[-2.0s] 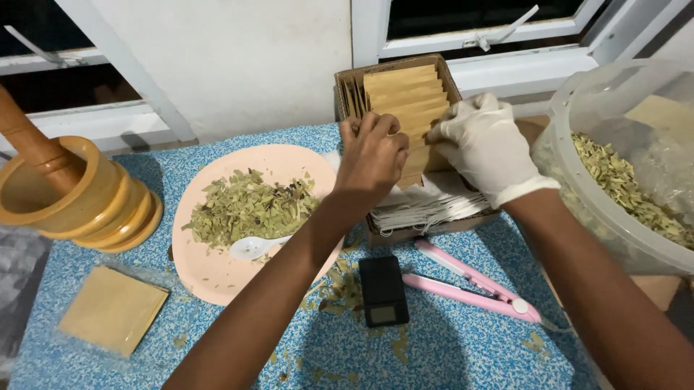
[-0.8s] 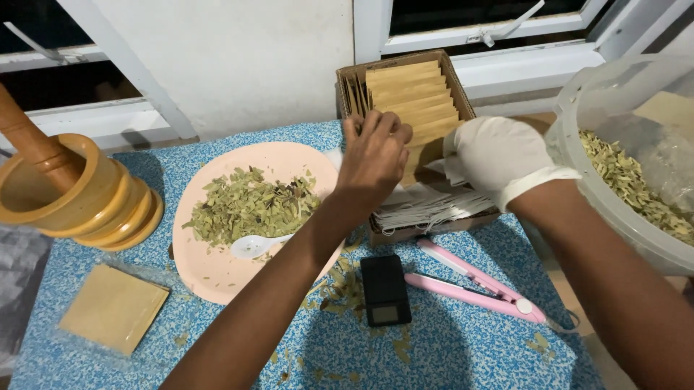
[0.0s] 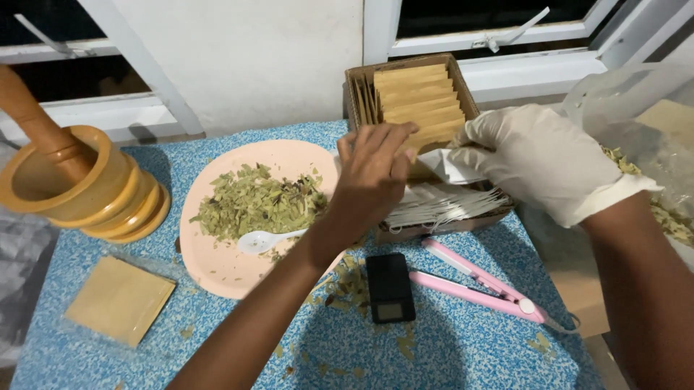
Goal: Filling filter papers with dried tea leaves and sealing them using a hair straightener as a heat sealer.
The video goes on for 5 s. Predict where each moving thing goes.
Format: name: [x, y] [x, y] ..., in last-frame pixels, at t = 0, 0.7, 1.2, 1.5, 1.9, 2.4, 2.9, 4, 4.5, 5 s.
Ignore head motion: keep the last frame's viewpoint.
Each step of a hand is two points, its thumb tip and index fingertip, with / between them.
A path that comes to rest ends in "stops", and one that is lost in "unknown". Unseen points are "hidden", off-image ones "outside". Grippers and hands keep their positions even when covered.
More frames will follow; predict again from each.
white filter paper tea bag: [448, 166] [301, 238] [284, 262] [288, 264] [283, 257] [292, 258] [290, 267] [292, 286] stops
left hand: [402, 150]/[416, 136] [278, 242]/[286, 232] [277, 262]/[276, 259] [277, 265]/[272, 267] [274, 264]/[271, 265] [279, 267]/[278, 263] [282, 269]/[278, 268] [276, 269]/[277, 263] [269, 264]/[273, 259] [274, 267]/[276, 260]
right hand: [455, 155]/[470, 166] [327, 221]/[385, 243] [296, 267]/[296, 275] [274, 298]/[286, 277] [274, 289]/[288, 294] [285, 290]/[292, 289] [275, 276]/[277, 258] [295, 282]/[292, 265] [290, 280]/[288, 261] [291, 279]/[288, 260]

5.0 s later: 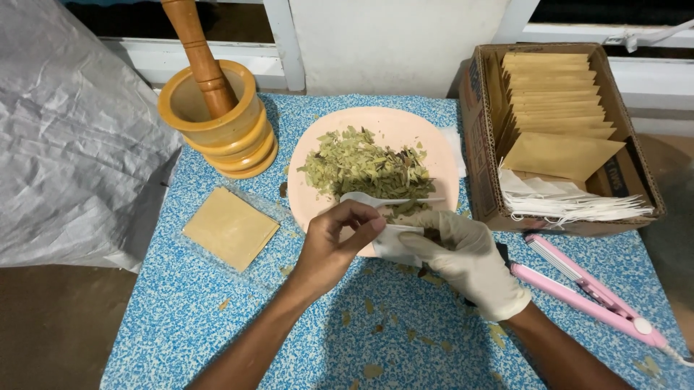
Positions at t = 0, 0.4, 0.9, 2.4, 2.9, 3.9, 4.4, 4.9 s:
white filter paper tea bag: [395, 243] [395, 241] [394, 243] [375, 203] [379, 185] [376, 186] [373, 185] [369, 181]
brown paper envelope: [231, 229] [231, 229] [231, 229] [231, 229] [231, 229] [232, 221] [230, 224] [258, 255]
left hand: [383, 225]/[383, 219] [384, 227]/[383, 219] [387, 225]/[388, 220] [360, 204]/[363, 198] [372, 180]/[371, 171] [365, 180]/[366, 172] [362, 179]/[363, 172] [358, 178]/[359, 169]
right hand: [398, 240]/[396, 222] [396, 243]/[394, 222] [405, 233]/[402, 219] [394, 242]/[391, 235] [326, 256]/[333, 259] [371, 240]/[371, 243] [350, 236]/[347, 242] [319, 266]/[310, 265]

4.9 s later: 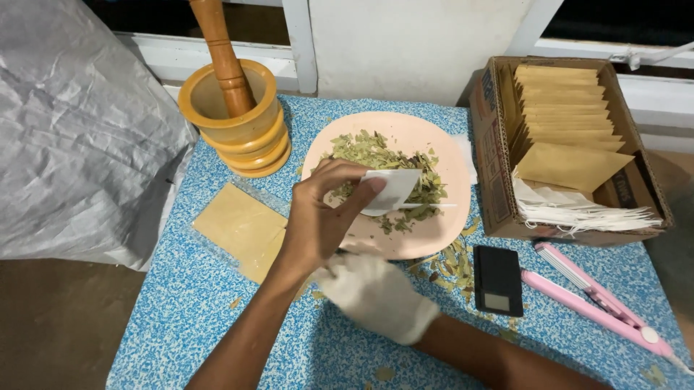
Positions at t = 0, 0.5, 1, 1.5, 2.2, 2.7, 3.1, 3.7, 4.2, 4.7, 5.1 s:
white filter paper tea bag: [390, 191] [393, 196] [391, 196] [375, 183] [345, 168] [358, 174] [384, 193] [411, 218] [427, 223] [422, 224] [415, 216]
brown paper envelope: [273, 260] [365, 272] [408, 258] [379, 263] [323, 244] [248, 243] [265, 251] stops
left hand: [380, 187]/[380, 178] [384, 192]/[384, 185] [380, 193]/[381, 166] [367, 181]/[361, 150] [339, 162]/[325, 134] [347, 168]/[339, 142] [375, 188]/[369, 159] [413, 219]/[405, 190] [413, 226]/[413, 226] [419, 236]/[423, 242] [432, 253]/[431, 230]
right hand: [330, 273]/[321, 271] [404, 269]/[406, 262] [433, 239]/[422, 237] [407, 251]/[409, 253] [357, 247]/[356, 235] [325, 247]/[314, 230] [384, 252]/[393, 258] [425, 216]/[422, 206] [445, 220]/[441, 197] [432, 229]/[428, 204] [441, 224]/[436, 194]

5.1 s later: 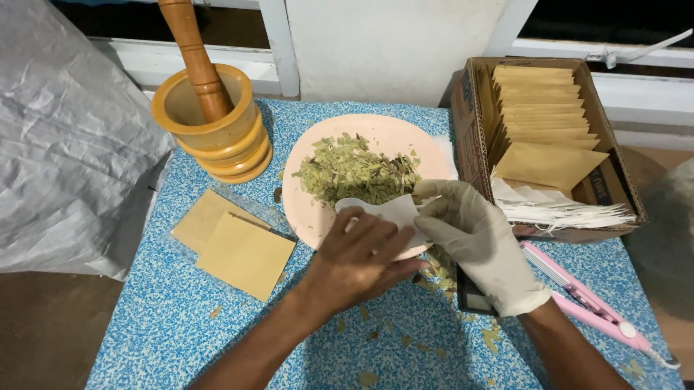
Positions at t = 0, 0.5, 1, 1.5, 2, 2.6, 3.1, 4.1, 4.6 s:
white filter paper tea bag: [395, 217] [402, 230] [412, 240] [413, 238] [417, 236] [411, 232] [413, 232] [410, 235] [416, 244]
pink hair straightener: [582, 299] [582, 299] [582, 299] [582, 299] [582, 299] [557, 287] [561, 290] [452, 235] [445, 245]
left hand: [412, 253]/[410, 230] [398, 231]/[400, 226] [404, 243]/[400, 240] [406, 246]/[405, 236] [407, 245]/[404, 239] [399, 238]/[391, 233] [400, 240]/[393, 234] [402, 244]/[401, 239] [402, 253]/[402, 248]
right hand: [420, 224]/[415, 194] [425, 237]/[416, 205] [436, 240]/[424, 210] [421, 253]/[414, 216] [429, 246]/[420, 210] [529, 305]/[528, 254] [552, 302]/[565, 266] [435, 265]/[457, 216] [428, 274]/[442, 219]

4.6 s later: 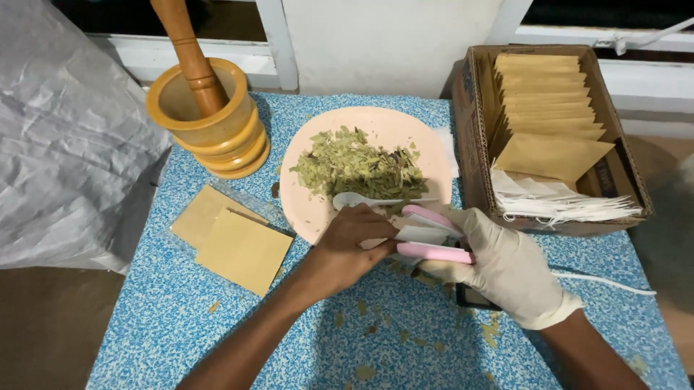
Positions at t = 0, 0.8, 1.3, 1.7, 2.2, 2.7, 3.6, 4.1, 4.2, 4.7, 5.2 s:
white filter paper tea bag: [415, 238] [409, 256] [409, 258] [409, 258] [411, 259] [414, 256] [416, 257] [417, 256] [417, 256] [418, 257] [414, 250]
left hand: [401, 248]/[401, 243] [401, 250]/[403, 244] [401, 252]/[402, 245] [402, 251]/[402, 247] [411, 253]/[408, 242] [408, 254]/[409, 239] [409, 251]/[411, 238] [411, 251]/[410, 240] [411, 250]/[410, 240] [410, 251]/[409, 240] [410, 261]/[413, 243]
right hand: [427, 269]/[442, 213] [429, 266]/[446, 235] [429, 263]/[438, 237] [430, 264]/[440, 238] [432, 265]/[449, 246] [435, 262]/[458, 252] [437, 263]/[448, 243] [437, 261]/[450, 244] [437, 261]/[453, 246] [439, 262]/[450, 242] [441, 263]/[449, 239]

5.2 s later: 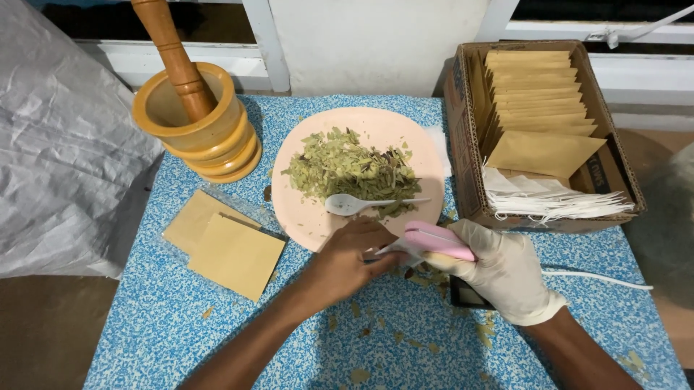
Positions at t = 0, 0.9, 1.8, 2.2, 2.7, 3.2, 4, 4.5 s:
right hand: [435, 263]/[443, 238] [435, 263]/[445, 241] [435, 264]/[447, 242] [435, 262]/[451, 249] [439, 262]/[448, 240] [438, 261]/[451, 251] [438, 260]/[441, 238] [439, 261]/[444, 241]

